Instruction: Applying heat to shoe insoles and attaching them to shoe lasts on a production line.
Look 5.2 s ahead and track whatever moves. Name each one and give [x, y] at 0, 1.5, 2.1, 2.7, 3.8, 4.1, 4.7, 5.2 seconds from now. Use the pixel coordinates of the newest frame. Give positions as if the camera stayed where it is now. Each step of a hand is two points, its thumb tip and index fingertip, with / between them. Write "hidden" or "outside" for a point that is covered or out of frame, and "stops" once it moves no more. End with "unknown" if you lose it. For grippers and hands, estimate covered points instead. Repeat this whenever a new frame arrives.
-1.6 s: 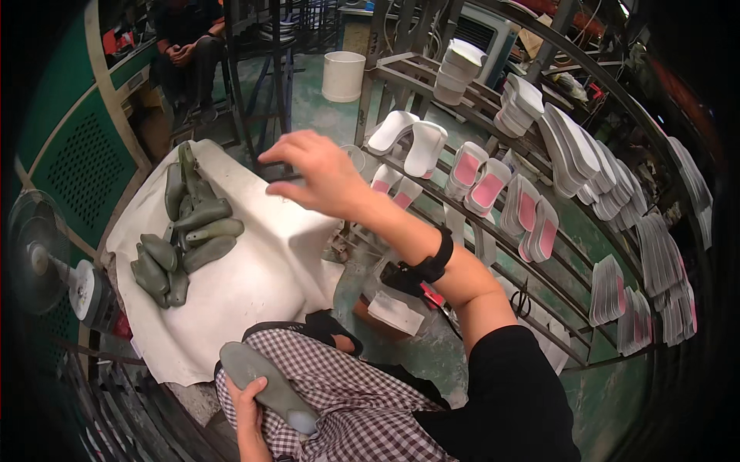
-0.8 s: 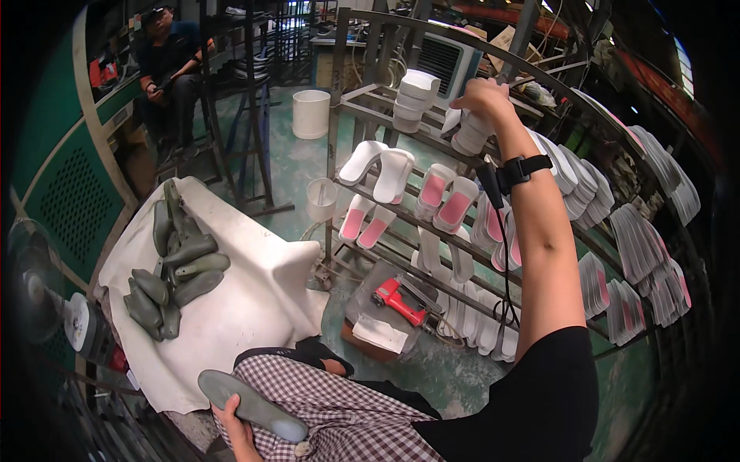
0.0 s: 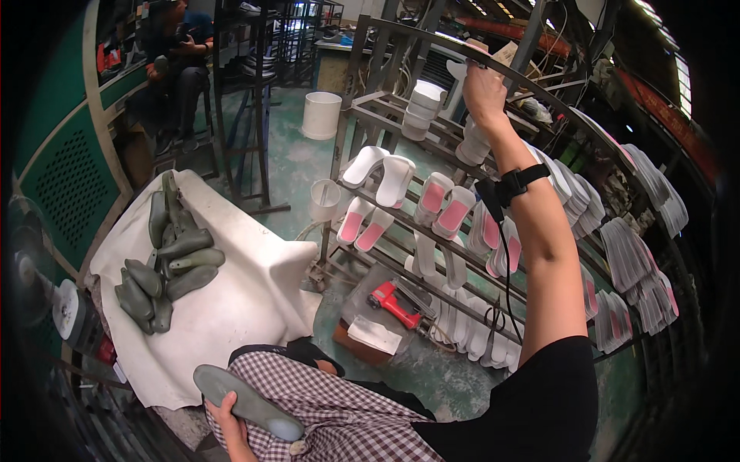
green shoe last: [246, 402] [246, 396] [248, 392] [256, 397] [257, 416] stops
white insole: hidden hidden [460, 94] [253, 374] [249, 394] stops
small stack of white insoles: [462, 72] [407, 81] [407, 81] [407, 81] hidden hidden hidden hidden
left hand: [228, 394]/[212, 381] [229, 386]/[205, 371] [232, 385]/[207, 370] [215, 380]/[206, 361] [239, 385]/[237, 374] [235, 383]/[235, 372] [242, 386]/[238, 374] [244, 386]/[235, 373]
right hand: [469, 76]/[467, 76] [470, 111]/[473, 116] [451, 89]/[455, 95] [275, 398]/[249, 357] [283, 425]/[252, 388] [317, 431]/[273, 411] [317, 432]/[278, 421] [316, 431]/[281, 425]

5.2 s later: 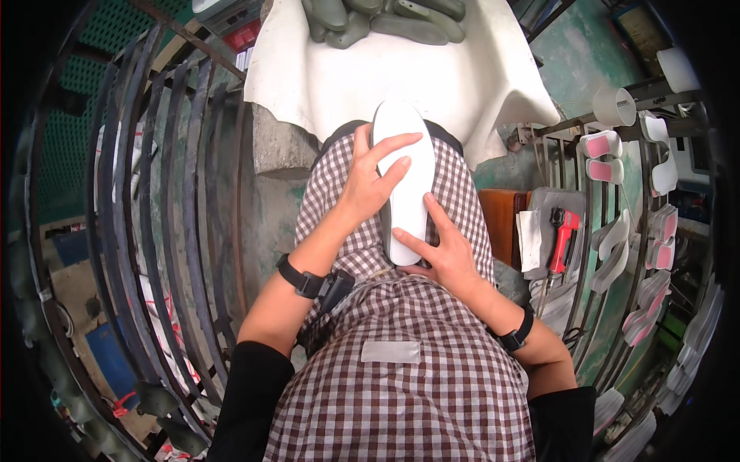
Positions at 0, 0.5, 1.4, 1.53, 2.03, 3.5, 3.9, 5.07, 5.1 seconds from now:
green shoe last: [386, 208] [396, 215] [386, 210] [386, 210] [390, 214] [380, 211] [379, 184] [146, 412] [150, 424]
white insole: [406, 181] [415, 181] [406, 181] [408, 181] [409, 183] [401, 187] [351, 193] hidden hidden
red staple gun: [563, 239] [563, 239] [558, 186] [523, 175] [500, 187] [531, 218] [567, 226] hidden hidden
left hand: [410, 164]/[414, 142] [420, 205]/[422, 139] [411, 196]/[417, 127] [415, 196]/[418, 128] [415, 192]/[413, 128] [406, 178]/[395, 121] [322, 169]/[300, 126] [182, 450]/[131, 387] [185, 458]/[136, 400]
right hand: [411, 266]/[397, 234] [411, 265]/[400, 231] [550, 206]/[552, 206] [517, 201]/[520, 180] [498, 208]/[501, 180] [520, 241]/[522, 221] [562, 230]/[578, 211] [263, 385]/[182, 400] [260, 379]/[181, 394]

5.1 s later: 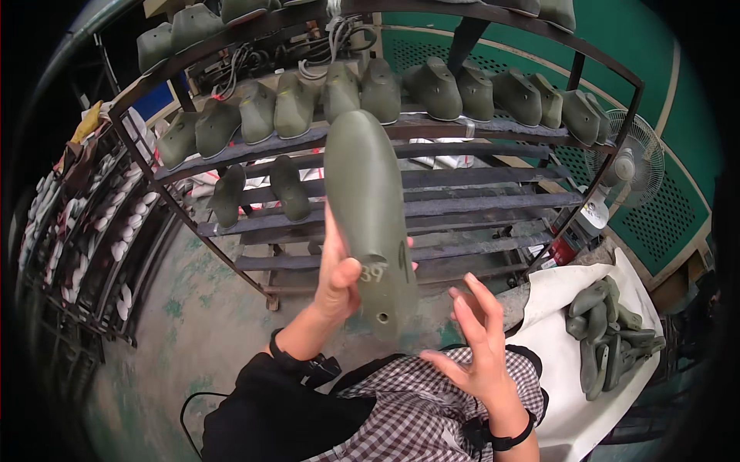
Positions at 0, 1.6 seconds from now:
left hand: [363, 267]/[364, 196] [516, 385]/[531, 372]
right hand: [427, 349]/[457, 295] [572, 379]/[580, 385]

